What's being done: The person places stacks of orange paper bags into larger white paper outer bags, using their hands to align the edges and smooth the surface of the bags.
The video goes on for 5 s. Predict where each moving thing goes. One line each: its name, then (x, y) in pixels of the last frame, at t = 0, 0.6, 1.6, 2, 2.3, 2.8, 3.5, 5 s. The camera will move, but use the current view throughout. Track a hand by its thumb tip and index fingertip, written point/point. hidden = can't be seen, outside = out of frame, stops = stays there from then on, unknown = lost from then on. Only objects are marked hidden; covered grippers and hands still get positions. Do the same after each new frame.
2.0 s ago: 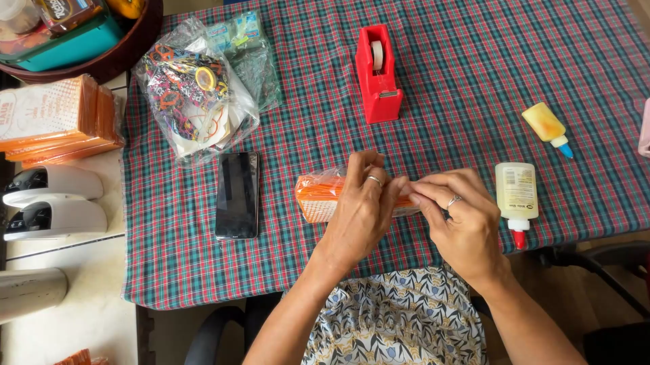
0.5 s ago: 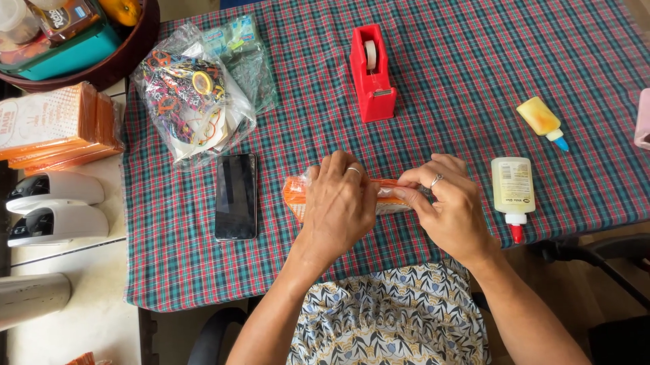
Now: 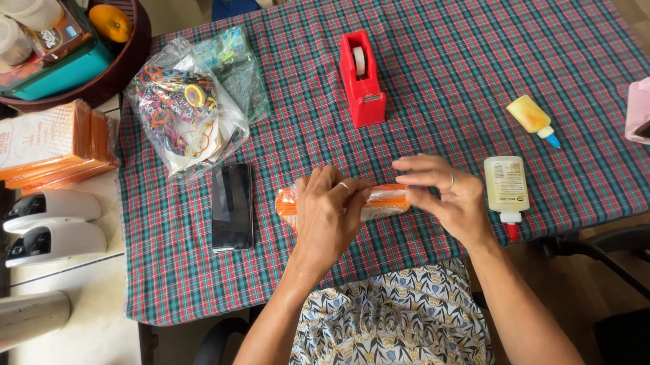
stack of orange and white paper bags in clear plastic: (345, 202) (347, 203) (352, 225) (357, 226) (357, 224) (359, 221) (358, 204) (345, 211)
left hand: (365, 191)/(368, 190) (367, 188)/(369, 192) (364, 183)/(363, 182) (361, 184)/(360, 185) (366, 185)/(359, 187) (364, 179)/(360, 182) (377, 185)/(375, 186) (317, 215)/(320, 196)
right hand: (402, 193)/(397, 180) (402, 209)/(421, 173) (394, 193)/(393, 182) (365, 214)/(368, 176) (349, 229)/(370, 177) (359, 222)/(373, 174) (390, 213)/(392, 164) (402, 205)/(389, 189)

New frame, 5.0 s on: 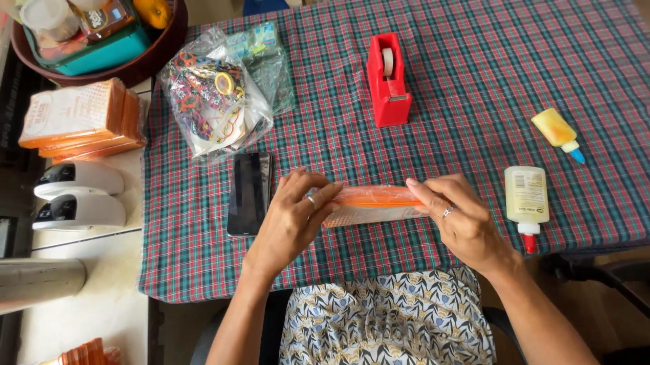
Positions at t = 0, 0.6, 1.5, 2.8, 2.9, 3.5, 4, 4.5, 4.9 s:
stack of orange and white paper bags in clear plastic: (366, 204) (379, 205) (380, 209) (391, 206) stops
left hand: (338, 204)/(344, 185) (370, 228)/(334, 177) (348, 242)/(314, 162) (415, 197)/(418, 192) (414, 197)/(419, 193) (421, 200)/(425, 193) (419, 193)/(419, 190) (416, 191)/(417, 194) (414, 190)/(417, 193)
right hand: (422, 203)/(412, 186) (422, 208)/(412, 190) (423, 205)/(413, 187) (431, 206)/(434, 179) (438, 202)/(443, 184) (439, 189)/(436, 193) (441, 187)/(435, 191) (435, 117)/(433, 111) (393, 90)/(398, 94)

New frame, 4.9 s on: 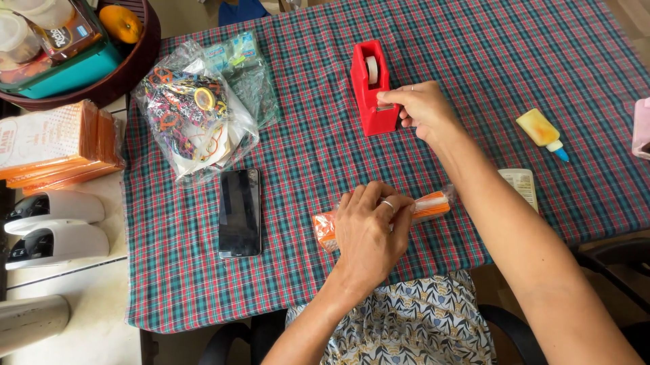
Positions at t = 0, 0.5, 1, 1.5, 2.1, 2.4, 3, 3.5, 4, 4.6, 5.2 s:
piece of clear tape: hidden (388, 101) (386, 126) (387, 130) (449, 148) hidden hidden hidden hidden hidden hidden
left hand: (407, 200)/(411, 203) (412, 199)/(412, 202) (409, 200)/(411, 202) (409, 199)/(411, 200) (412, 197)/(407, 199) (409, 192)/(404, 196) (405, 193)/(404, 195) (412, 198)/(408, 203) (415, 204)/(409, 207) (415, 217)/(416, 216) (417, 223)/(415, 225)
right hand: (378, 97)/(383, 101) (389, 97)/(390, 99) (389, 126)/(389, 126) (387, 133)/(386, 131) (454, 150)/(460, 153) (470, 200)/(456, 205) (433, 201)/(438, 202) (475, 198)/(435, 197) (474, 184)/(453, 196) (435, 194)/(444, 204) (436, 213)/(429, 207)

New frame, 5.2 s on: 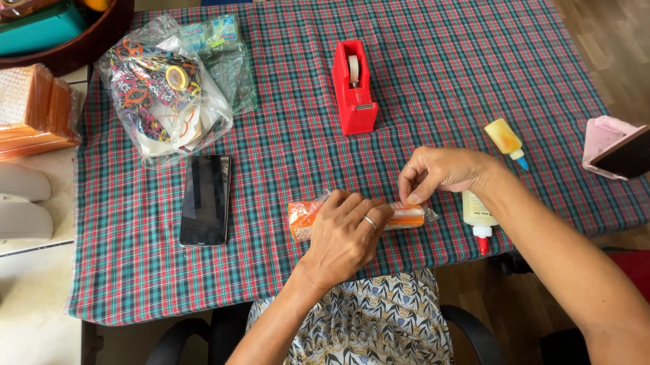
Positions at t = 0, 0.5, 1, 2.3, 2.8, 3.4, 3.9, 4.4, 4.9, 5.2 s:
stack of orange and white paper bags in clear plastic: (357, 217) (354, 215) (355, 210) (361, 239) (354, 238) (346, 249) (359, 240) (318, 119) (338, 320) (373, 225)
left hand: (389, 211)/(387, 215) (382, 204)/(384, 207) (360, 206)/(361, 200) (322, 263)/(313, 215) (300, 234)/(294, 220) (291, 272)/(263, 221) (335, 232)/(326, 199) (327, 162)/(311, 136) (336, 196)/(328, 157) (370, 241)/(358, 201)
right hand: (408, 207)/(402, 202) (400, 185)/(396, 182) (396, 209)/(394, 195) (350, 249)/(349, 229) (306, 246)/(304, 224) (289, 242)/(290, 242) (326, 219)/(327, 215) (353, 124)/(354, 125) (381, 274)/(378, 292) (371, 191)/(373, 192)

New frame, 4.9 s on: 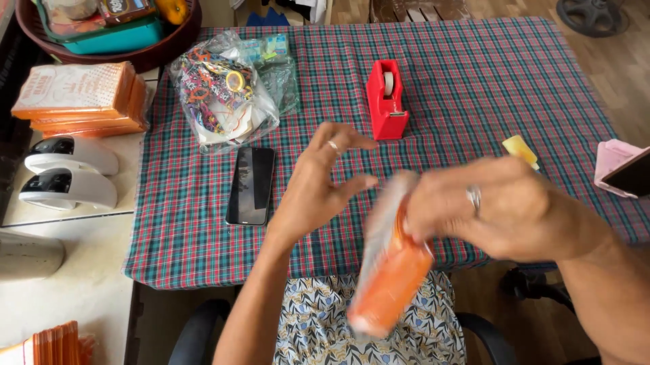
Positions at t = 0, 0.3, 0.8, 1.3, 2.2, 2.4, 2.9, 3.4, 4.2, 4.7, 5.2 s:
stack of orange and white paper bags in clear plastic: (391, 259) (412, 202) (404, 193) (395, 185) (398, 182) (397, 181) (397, 184) stops
left hand: (379, 180)/(374, 147) (406, 218)/(396, 187) (368, 201)/(362, 170) (364, 194)/(357, 178) (356, 182)/(359, 176) (363, 183)/(361, 175) (360, 172)/(358, 170) (358, 166)/(358, 168) (354, 176)/(356, 177) (361, 192)/(365, 185) (355, 190)/(366, 186)
right hand: (429, 221)/(424, 239) (416, 168)/(417, 169) (360, 180)/(358, 187) (374, 172)/(363, 181) (368, 172)/(367, 170) (365, 171)/(369, 174) (363, 166)/(369, 170) (368, 167)/(367, 172) (361, 172)/(362, 174) (364, 180)/(366, 187) (369, 180)/(374, 183)

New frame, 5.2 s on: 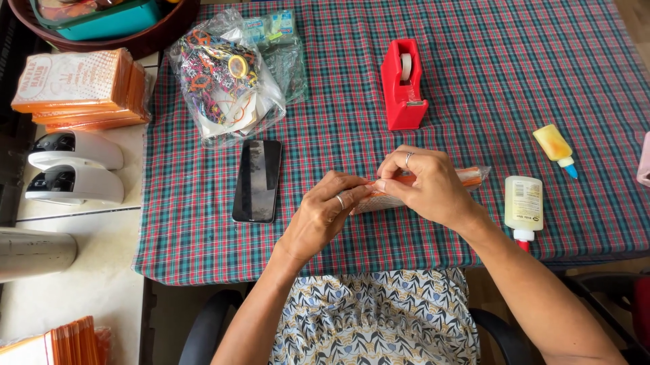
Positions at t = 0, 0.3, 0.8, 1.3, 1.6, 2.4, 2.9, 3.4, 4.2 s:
piece of clear tape: hidden hidden hidden hidden hidden (418, 91) (413, 111) (411, 117) hidden
right hand: (380, 181)/(384, 185) (376, 183)/(379, 186) (376, 183)/(381, 189) (378, 188)/(383, 190) (392, 156)/(398, 152) (421, 100)/(420, 99) (414, 122)/(412, 121) (409, 126)/(407, 125) (414, 141)/(410, 149)

